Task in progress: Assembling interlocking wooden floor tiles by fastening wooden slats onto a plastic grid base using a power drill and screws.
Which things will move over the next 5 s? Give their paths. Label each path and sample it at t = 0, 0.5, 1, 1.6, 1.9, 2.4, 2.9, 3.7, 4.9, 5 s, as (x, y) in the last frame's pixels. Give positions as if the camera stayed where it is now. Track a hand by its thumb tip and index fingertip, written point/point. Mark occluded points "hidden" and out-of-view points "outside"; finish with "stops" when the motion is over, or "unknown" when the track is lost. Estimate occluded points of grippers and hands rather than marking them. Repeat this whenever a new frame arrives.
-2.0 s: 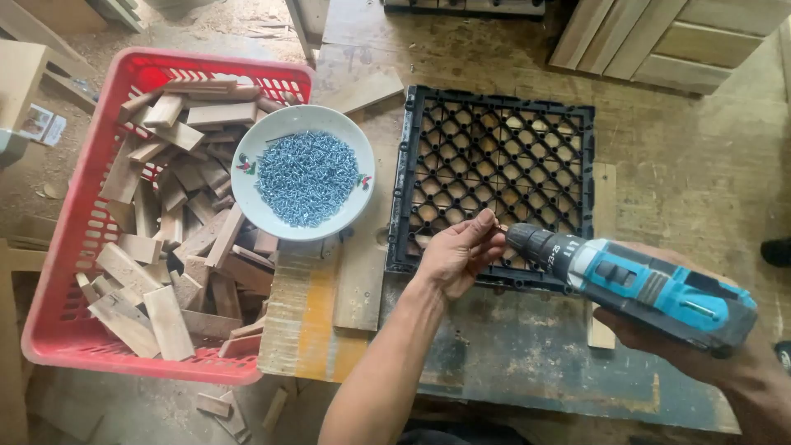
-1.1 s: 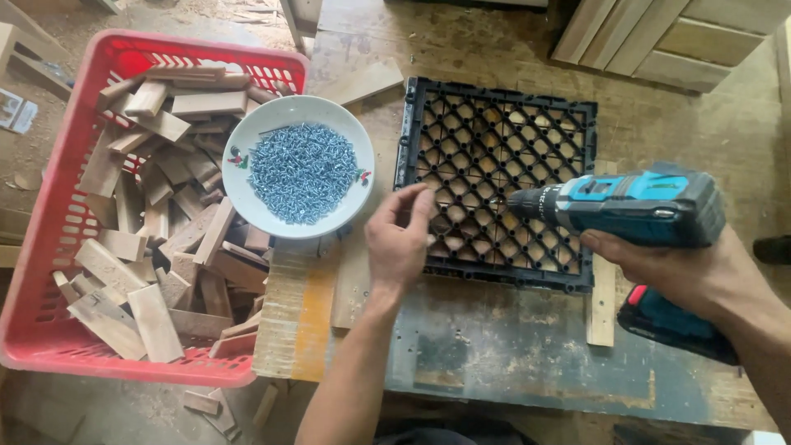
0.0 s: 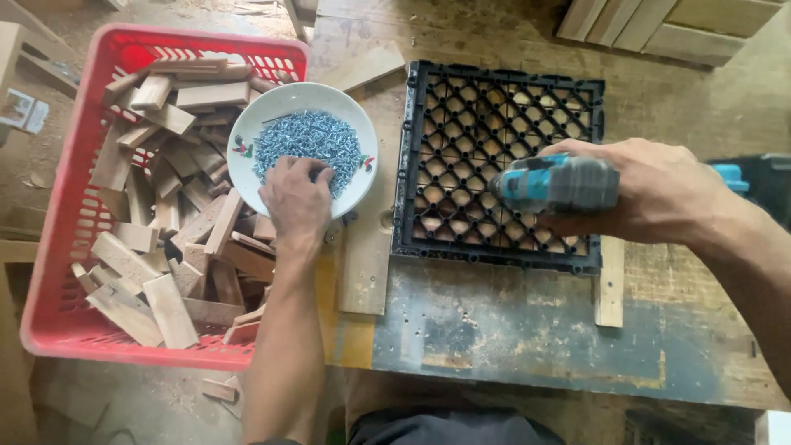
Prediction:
blue cordless drill: (562, 185) (708, 219) (674, 228) (667, 139) (625, 87) (583, 56) (572, 89) (625, 183) (603, 189) (603, 193)
small metal screw: hidden (459, 168) (502, 168) (511, 138) (499, 124) hidden hidden hidden hidden hidden
left hand: (332, 171)/(327, 172) (451, 161)/(456, 161) (489, 160)/(496, 167) (473, 160)/(489, 174) (351, 146)/(347, 138) (331, 163)/(323, 162) (337, 168)/(327, 164) (425, 152)/(427, 141) (437, 144)/(452, 149) (436, 145)/(452, 148)
right hand: (543, 229)/(543, 161) (653, 254)/(676, 261) (616, 251)/(628, 229) (619, 164)/(645, 157) (581, 124)/(608, 134) (548, 109)/(574, 93) (551, 141)/(564, 99) (591, 216)/(611, 164) (564, 221)/(579, 178) (564, 229)/(576, 177)

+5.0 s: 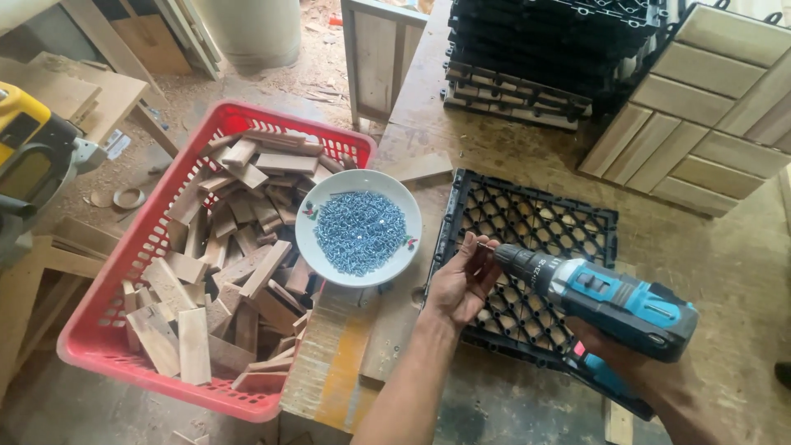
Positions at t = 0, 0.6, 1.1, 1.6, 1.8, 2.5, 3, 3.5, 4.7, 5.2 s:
blue cordless drill: (609, 302) (589, 232) (547, 195) (530, 214) (582, 244) (682, 376) (692, 332) (676, 298) (599, 277) (714, 391)
small metal screw: hidden hidden hidden hidden (422, 233) (555, 278) (544, 270) (549, 276) hidden hidden
left hand: (469, 236)/(482, 241) (438, 236)/(446, 242) (375, 242)/(355, 221) (367, 223)/(358, 226) (429, 239)/(421, 230) (551, 268)/(556, 278) (536, 264)/(545, 266) (469, 239)/(466, 232) (375, 242)/(367, 241) (462, 266)/(458, 253)
right hand: (574, 327)/(586, 284) (560, 254)/(573, 230) (524, 227)/(536, 206) (511, 244)/(532, 224) (546, 277)/(576, 259) (643, 406)/(668, 331) (648, 354)/(660, 320) (643, 330)/(659, 336) (618, 303)/(601, 280) (670, 407)/(692, 376)

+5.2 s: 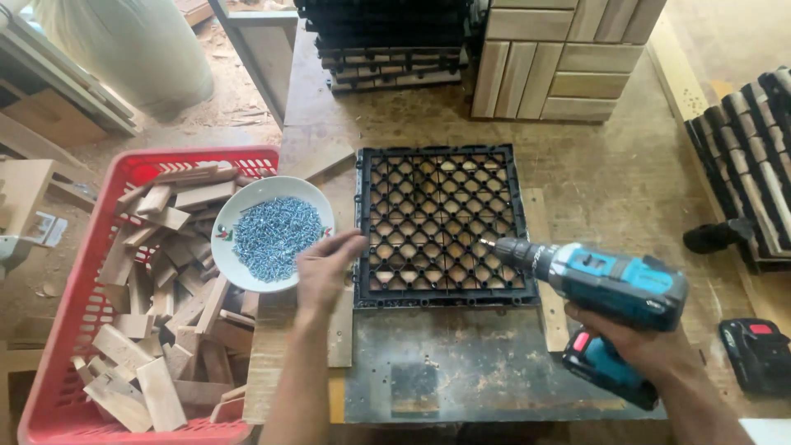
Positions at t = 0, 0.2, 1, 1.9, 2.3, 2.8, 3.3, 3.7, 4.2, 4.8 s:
blue cordless drill: (606, 282) (605, 315) (608, 264) (545, 186) (545, 194) (588, 248) (580, 266) (575, 222) (531, 173) (503, 155)
small metal screw: (362, 237) (470, 255) (493, 238) hidden hidden hidden hidden hidden hidden hidden
small metal screw: hidden hidden hidden hidden (272, 243) (352, 219) (461, 219) (459, 207) (455, 199) hidden
left hand: (366, 242)/(361, 232) (451, 250)/(461, 249) (481, 246)/(498, 266) (295, 251)/(288, 251) (273, 243)/(270, 248) (356, 217)/(357, 216) (451, 211)/(460, 219) (443, 200)/(478, 227) (293, 222)/(286, 218) (279, 241)/(274, 243)
right hand: (571, 308)/(591, 275) (560, 339)/(576, 350) (585, 296)/(619, 233) (553, 222)/(548, 204) (556, 230)/(554, 209) (558, 277)/(591, 229) (553, 284)/(562, 245) (549, 252)/(560, 212) (527, 211)/(530, 201) (509, 197)/(515, 172)

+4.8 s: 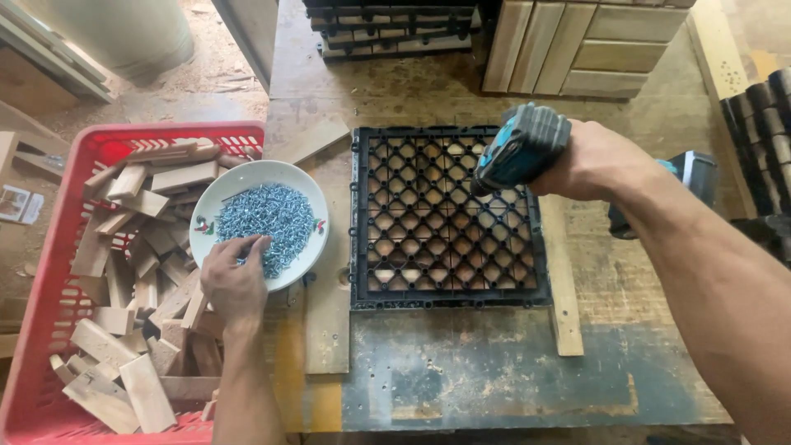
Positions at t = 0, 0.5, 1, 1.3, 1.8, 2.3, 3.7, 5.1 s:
blue cordless drill: (522, 148) (565, 180) (582, 215) (573, 204) (527, 123) (491, 95) (572, 243) (506, 86)
small metal screw: hidden (424, 188) (462, 175) (461, 179) (446, 160) hidden hidden hidden
small metal screw: hidden hidden hidden hidden hidden hidden (445, 203) (420, 128)
left hand: (265, 237)/(259, 240) (410, 180)/(412, 185) (453, 166)/(462, 179) (457, 172)/(466, 184) (304, 199)/(300, 192) (276, 232)/(273, 237) (436, 182)/(443, 196) (456, 184)/(396, 133)
right hand: (527, 199)/(533, 168) (540, 235)/(569, 217) (541, 233)/(557, 218) (544, 221)/(555, 189) (524, 168)/(532, 162) (493, 152)/(515, 139) (538, 257)/(552, 231) (495, 135)/(497, 127)

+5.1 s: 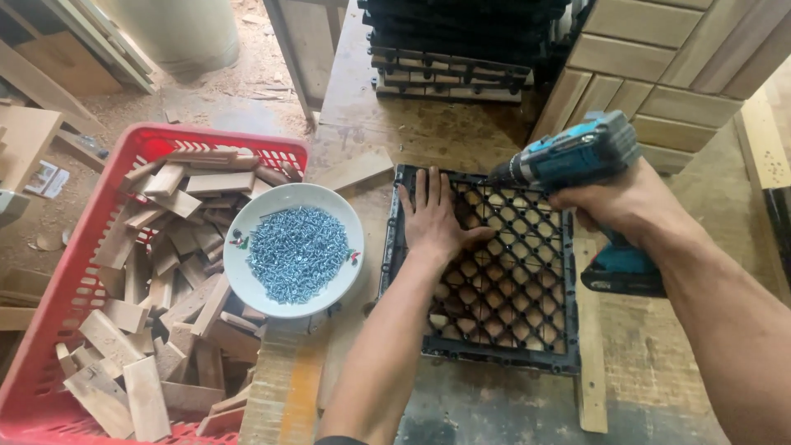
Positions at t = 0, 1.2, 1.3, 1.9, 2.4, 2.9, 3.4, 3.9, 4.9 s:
blue cordless drill: (575, 155) (525, 139) (540, 133) (581, 213) (575, 262) (572, 259) (533, 155) (493, 123) (679, 227)
small metal screw: hidden hidden hidden (292, 234) (445, 219) (450, 217) (447, 178) hidden hidden
left hand: (497, 234)/(441, 174) (341, 222)/(320, 209) (320, 248)/(290, 239) (297, 237)/(296, 232) (428, 218)/(438, 219) (442, 205)/(464, 224) (466, 221)/(418, 181) (464, 223)/(417, 184) (307, 253)/(300, 253)
right hand: (555, 200)/(558, 192) (514, 192)/(544, 174) (541, 188)/(542, 164) (554, 251)/(567, 230) (536, 294)/(557, 273) (549, 297)/(555, 241) (521, 204)/(528, 196) (473, 178)/(505, 146) (635, 260)/(662, 275)

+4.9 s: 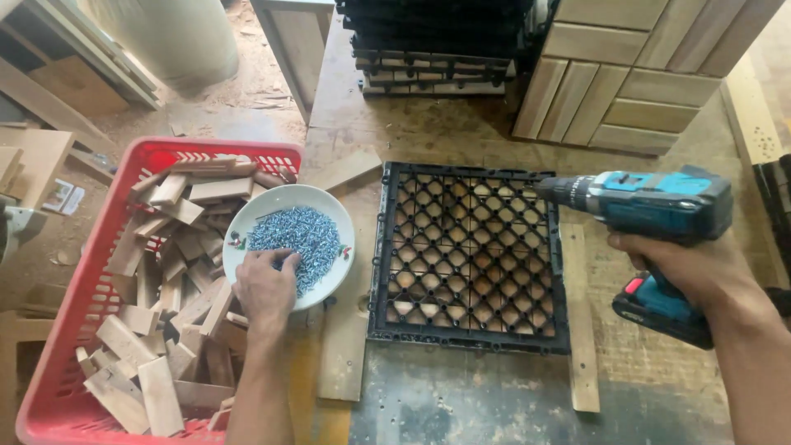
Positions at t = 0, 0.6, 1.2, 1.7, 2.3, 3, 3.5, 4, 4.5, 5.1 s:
blue cordless drill: (649, 205) (685, 263) (620, 307) (595, 331) (574, 163) (520, 118) (518, 154) (655, 301) (659, 327) (647, 191)
small metal screw: hidden (280, 253) (478, 244) (484, 249) (482, 176) hidden hidden hidden hidden hidden
small metal screw: hidden hidden hidden hidden hidden hidden (283, 247) (515, 229) (538, 243) (546, 191)
left hand: (299, 254)/(294, 255) (286, 253)/(281, 257) (468, 231)/(480, 235) (478, 239)/(487, 249) (348, 230)/(347, 222) (319, 256)/(306, 244) (294, 249)/(288, 249) (505, 220)/(512, 231) (534, 231)/(541, 245) (559, 241)/(504, 187)
right hand: (610, 240)/(636, 253) (634, 288)/(659, 304) (576, 332)/(599, 304) (578, 348)/(581, 286) (559, 205)/(573, 207) (533, 166)/(532, 154) (519, 194)/(541, 164) (609, 316)/(622, 299) (637, 345)/(641, 283) (627, 232)/(644, 234)

